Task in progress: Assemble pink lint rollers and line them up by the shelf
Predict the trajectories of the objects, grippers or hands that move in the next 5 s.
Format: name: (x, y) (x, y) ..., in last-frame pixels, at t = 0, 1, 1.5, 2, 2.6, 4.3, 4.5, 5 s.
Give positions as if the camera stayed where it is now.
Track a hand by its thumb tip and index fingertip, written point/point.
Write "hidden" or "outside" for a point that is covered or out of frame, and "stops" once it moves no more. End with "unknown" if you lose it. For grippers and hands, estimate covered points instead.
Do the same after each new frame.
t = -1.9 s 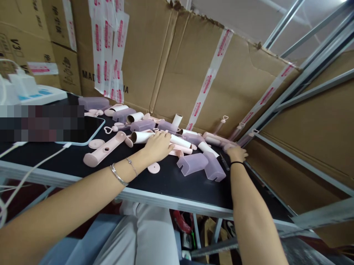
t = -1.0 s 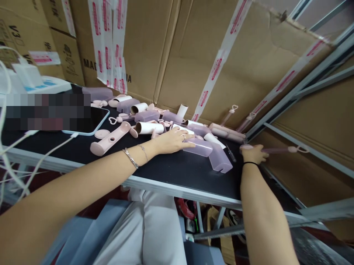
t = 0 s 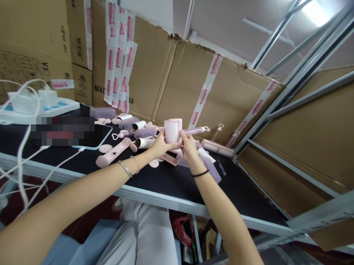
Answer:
pink lint roller with heart-loop handle: (181, 132) (185, 138) (184, 141) (185, 139) (186, 137) (194, 137) (188, 141) (186, 145)
translucent roller cover: (171, 131) (174, 136) (174, 139) (174, 138) (176, 136) (170, 135) hidden hidden
white adhesive roll: hidden (179, 136) hidden hidden (179, 135) (185, 138) (181, 145) (182, 156)
left hand: (180, 145)/(173, 130) (176, 139)/(176, 131) (179, 146)/(173, 130) (180, 144)/(174, 130) (182, 140)/(176, 130) (172, 132)/(173, 134) (174, 129)/(174, 127) (182, 147)/(179, 140)
right hand: (184, 131)/(184, 136) (190, 137)/(193, 137) (186, 139)/(187, 143) (188, 137)/(186, 137) (185, 137)/(182, 138) (192, 135)/(190, 137) (188, 140)/(185, 141) (194, 136)/(188, 138)

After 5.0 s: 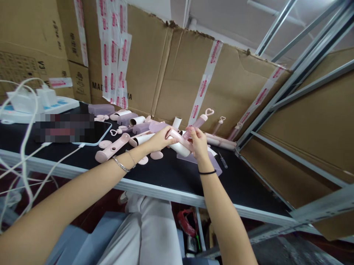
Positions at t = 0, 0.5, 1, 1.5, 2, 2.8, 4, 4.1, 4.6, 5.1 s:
pink lint roller with heart-loop handle: (184, 138) (174, 121) (177, 125) (172, 131) (166, 137) (169, 132) (167, 136) (167, 136) (172, 125) (164, 131)
white adhesive roll: (180, 149) (177, 130) (184, 130) (182, 133) (175, 139) (199, 128) (185, 132) (185, 133) (181, 134) (177, 137)
right hand: (191, 128)/(186, 131) (182, 129)/(181, 129) (183, 131)/(185, 128) (180, 138)/(181, 128) (177, 143)/(174, 134) (192, 130)/(198, 124) (187, 130)/(192, 128) (187, 130)/(191, 128) (180, 139)/(178, 128) (179, 142)/(172, 132)

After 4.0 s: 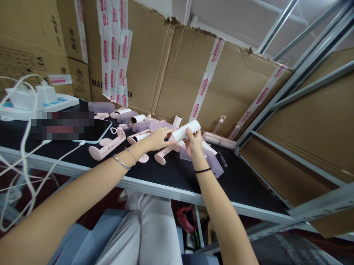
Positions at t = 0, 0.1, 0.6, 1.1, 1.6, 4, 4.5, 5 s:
pink lint roller with heart-loop handle: (168, 135) (168, 135) (172, 124) (165, 130) (172, 123) hidden hidden hidden
second pink lint roller with heart-loop handle: (218, 139) (218, 139) (218, 139) (218, 139) (218, 139) (248, 120) hidden hidden
white adhesive roll: (185, 131) (185, 131) (181, 132) (177, 135) (184, 133) hidden hidden hidden
left hand: (176, 142)/(174, 136) (174, 142)/(174, 136) (174, 141)/(175, 126) (171, 142)/(174, 132) (164, 136)/(170, 124) (182, 172)/(191, 171) (172, 150)/(175, 150) (170, 142)/(169, 147)
right hand: (188, 128)/(192, 127) (188, 128)/(192, 126) (181, 138)/(178, 127) (180, 140)/(172, 131) (188, 139)/(183, 127) (252, 122)/(246, 117) unknown

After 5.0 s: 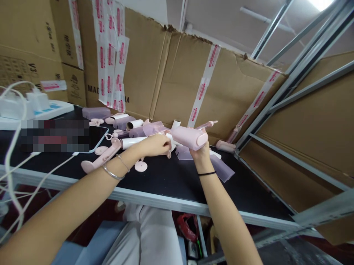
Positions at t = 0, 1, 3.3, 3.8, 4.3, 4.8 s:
second pink lint roller with heart-loop handle: hidden (191, 136) (170, 125) (166, 121) (164, 121) (168, 126)
translucent purple roller cover: hidden (181, 141) (209, 155) (215, 164) stops
second white adhesive roll: hidden (183, 137) (169, 132) (165, 128) (163, 126) (168, 132)
pink roller bracket: (167, 160) (167, 160) (167, 160) (163, 149) (180, 159) (180, 159)
left hand: (169, 149)/(169, 154) (181, 142)/(175, 132) (167, 128)/(160, 125) (160, 121)/(153, 123) (158, 120)/(150, 122) (166, 127)/(157, 126)

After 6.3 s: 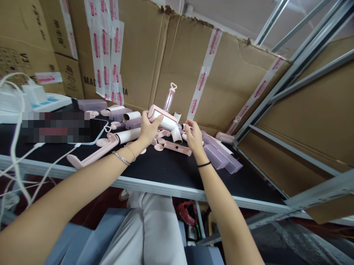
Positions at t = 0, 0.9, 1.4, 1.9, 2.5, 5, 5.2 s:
second pink lint roller with heart-loop handle: (164, 114) (189, 128) (182, 121) (179, 121) (180, 121) (170, 136) (170, 135)
second white adhesive roll: (165, 121) (181, 133) (188, 127) (186, 124) (186, 125) hidden hidden
left hand: (162, 116)/(155, 114) (175, 141)/(175, 134) (175, 136)/(174, 130) (178, 134)/(173, 129) (173, 127)/(168, 125) (160, 127)/(165, 129) (159, 128)/(164, 128)
right hand: (187, 125)/(186, 121) (189, 122)/(200, 116) (179, 126)/(178, 125) (177, 127)/(177, 128) (182, 130)/(187, 121) unknown

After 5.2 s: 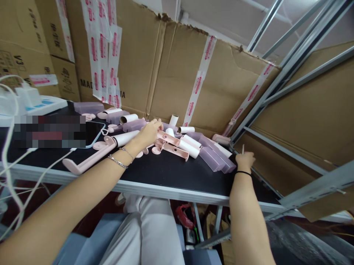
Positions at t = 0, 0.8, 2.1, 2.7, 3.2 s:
second pink lint roller with heart-loop handle: (168, 138) (169, 124) (165, 127) stops
small screwdriver: (243, 150) (180, 125) (175, 139) stops
left hand: (156, 130)/(162, 130) (170, 137)/(170, 132) (165, 130)/(164, 136) (165, 127)/(164, 136) (165, 130)/(164, 137)
right hand: (242, 152)/(247, 150) (182, 134)/(179, 130) (175, 141)/(176, 142) stops

